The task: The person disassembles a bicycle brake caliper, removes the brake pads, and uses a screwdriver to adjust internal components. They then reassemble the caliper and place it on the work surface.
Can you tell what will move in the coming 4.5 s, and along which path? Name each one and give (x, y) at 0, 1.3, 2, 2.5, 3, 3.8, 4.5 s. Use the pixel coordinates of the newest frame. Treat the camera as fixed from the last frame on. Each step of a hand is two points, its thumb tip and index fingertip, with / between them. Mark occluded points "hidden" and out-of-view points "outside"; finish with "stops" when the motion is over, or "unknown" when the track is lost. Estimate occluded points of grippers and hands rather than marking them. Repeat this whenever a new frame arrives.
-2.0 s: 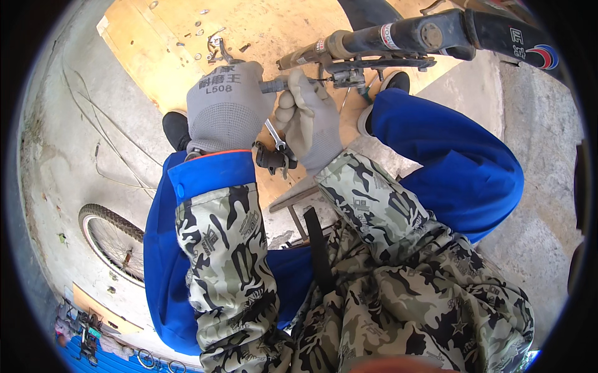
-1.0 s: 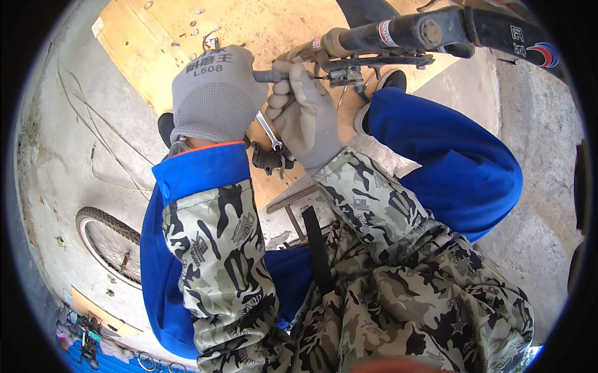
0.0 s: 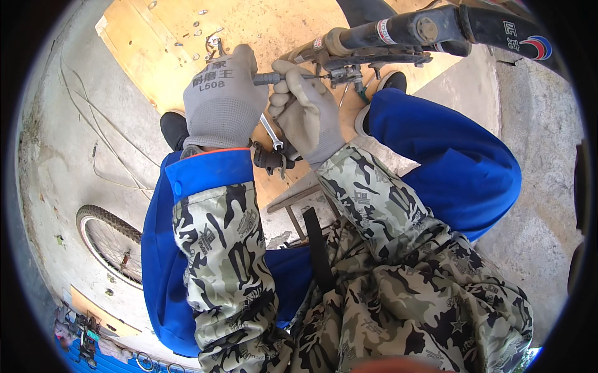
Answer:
gray-handled screwdriver: (269, 78) (283, 76) (277, 83) (286, 78) (279, 76) (284, 96) (284, 109)
left hand: (256, 81)/(245, 73) (274, 81)/(255, 72) (267, 86)/(247, 78) (265, 77)/(258, 66) (265, 78)/(251, 69) (252, 87)/(250, 101) (263, 110)/(259, 100)
right hand: (297, 69)/(276, 68) (302, 68)/(286, 72) (298, 71)/(279, 77) (307, 73)/(285, 69) (306, 72)/(287, 69) (316, 88)/(292, 85) (318, 102)/(295, 93)

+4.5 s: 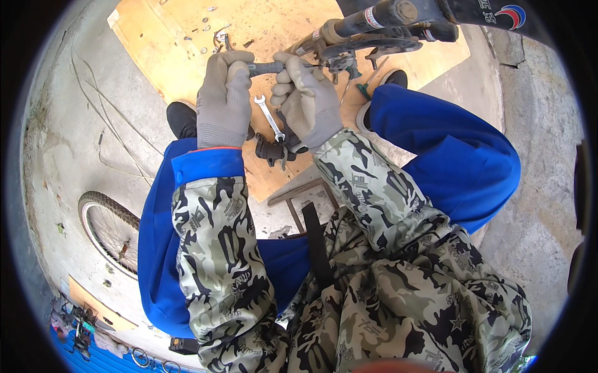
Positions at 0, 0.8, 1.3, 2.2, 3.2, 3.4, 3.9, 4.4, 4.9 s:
gray-handled screwdriver: (265, 68) (271, 59) (271, 60) (268, 71) (274, 63) (275, 67) (276, 69) (280, 68) (282, 67)
left hand: (244, 65)/(243, 61) (247, 61)/(251, 51) (248, 48)/(243, 76) (248, 59)/(242, 77) (255, 67)/(252, 54) (256, 68)/(258, 59) (246, 53)/(253, 75) (253, 52)/(250, 78) (262, 66)/(260, 54)
right hand: (296, 60)/(278, 58) (306, 58)/(285, 54) (305, 54)/(283, 53) (296, 60)/(280, 60) (301, 61)/(283, 59) (302, 60)/(286, 60) (304, 61)/(289, 58) (309, 62)/(293, 65) (308, 63)/(288, 61)

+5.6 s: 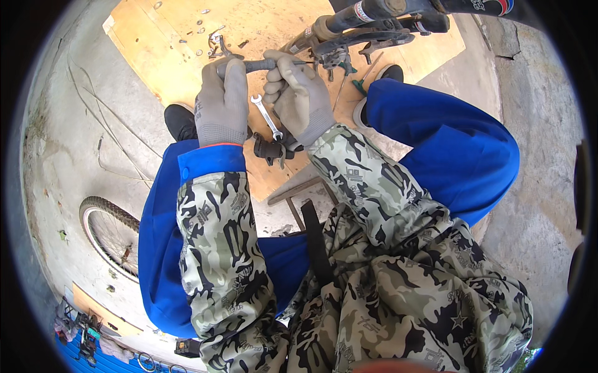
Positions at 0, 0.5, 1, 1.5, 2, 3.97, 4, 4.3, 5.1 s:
gray-handled screwdriver: (258, 65) (257, 67) (258, 69) (253, 68) (251, 68) (246, 70) (247, 70) (247, 73) (256, 77)
left hand: (235, 61)/(229, 67) (227, 53)/(231, 84) (229, 70)/(235, 71) (220, 59)/(230, 61) (219, 51)/(224, 89) (219, 68)/(227, 75) (219, 68)/(226, 76) (221, 53)/(223, 99) (227, 51)/(232, 86)
right hand: (284, 59)/(268, 56) (285, 58)/(271, 62) (287, 61)/(271, 63) (281, 59)/(266, 57) (281, 57)/(269, 63) (272, 64)/(261, 62) (271, 64)/(260, 63) (276, 60)/(262, 61) (285, 64)/(269, 63)

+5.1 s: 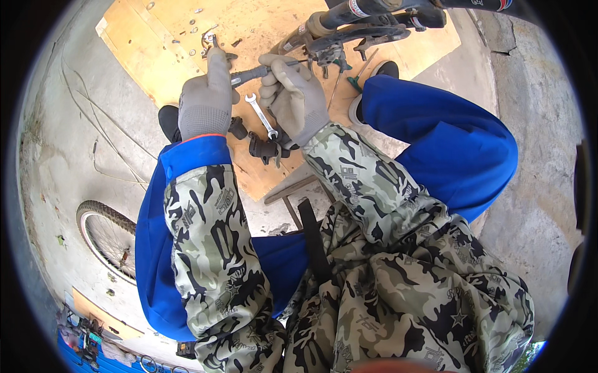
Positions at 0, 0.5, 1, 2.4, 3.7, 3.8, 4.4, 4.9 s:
gray-handled screwdriver: (250, 74) (258, 72) (264, 70) (260, 61) (255, 65) (255, 66) (260, 68) (264, 70)
left hand: (221, 47)/(227, 83) (229, 60)/(231, 56) (237, 63)/(239, 49) (227, 56)/(231, 53) (221, 49)/(237, 55) (222, 51)/(233, 49) (233, 55)/(236, 46) (239, 42)/(247, 57)
right hand: (280, 60)/(265, 60) (287, 53)/(271, 64) (293, 54)/(276, 61) (292, 51)/(274, 53) (284, 56)/(268, 54) (284, 58)/(268, 56) (293, 57)/(273, 58) (293, 56)/(273, 59)

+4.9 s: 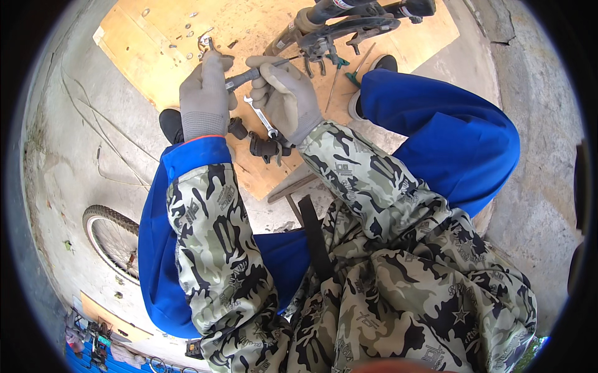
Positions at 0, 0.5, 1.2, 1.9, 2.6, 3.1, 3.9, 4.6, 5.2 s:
gray-handled screwdriver: (245, 76) (244, 79) (395, 278) hidden hidden hidden hidden hidden hidden
metal brake arm with pad: (317, 48) (317, 48) (317, 48) (317, 47) (310, 44) (322, 45) (324, 55) (402, 119) (404, 131)
left hand: (218, 52)/(229, 64) (215, 61)/(222, 54) (228, 107)/(225, 86) (499, 171)/(495, 164) (514, 151)/(506, 168) (465, 182)/(459, 160) (411, 199)/(400, 170) (349, 125)/(340, 107) (333, 107)/(329, 87)
right hand: (271, 61)/(254, 64) (269, 61)/(255, 71) (410, 267)/(365, 260) (546, 227)/(533, 195) (538, 178)/(527, 157) (537, 200)/(527, 183) (513, 223)/(508, 200) (539, 318)/(539, 308) unknown

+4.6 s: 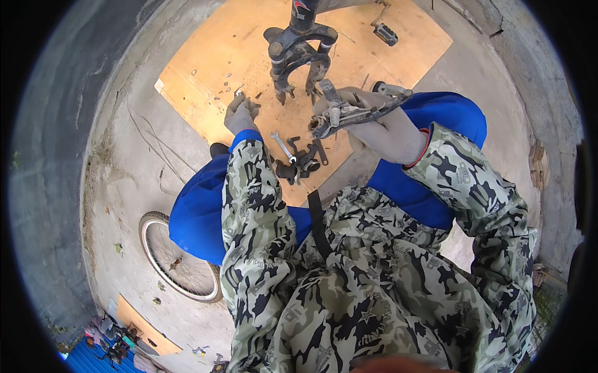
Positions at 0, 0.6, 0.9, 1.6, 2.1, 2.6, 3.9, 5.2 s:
gray-handled screwdriver: hidden hidden hidden hidden hidden hidden (458, 126) (422, 126)
metal brake arm with pad: (350, 115) (376, 101) (368, 123) (375, 87) (374, 85) (415, 83) (390, 135) (357, 144)
left hand: (245, 100)/(242, 96) (246, 99)/(247, 93) (245, 99)/(243, 95) (254, 94)/(254, 89) (254, 91)/(244, 90) (287, 59)/(283, 59) (382, 133)/(352, 83) (330, 123)/(350, 118)
right hand: (340, 114)/(323, 106) (362, 102)/(337, 91) (343, 119)/(321, 102) (367, 87)/(349, 77) (366, 88)/(349, 77) (426, 99)/(408, 104) (428, 151)/(417, 116) (398, 132)/(379, 104)

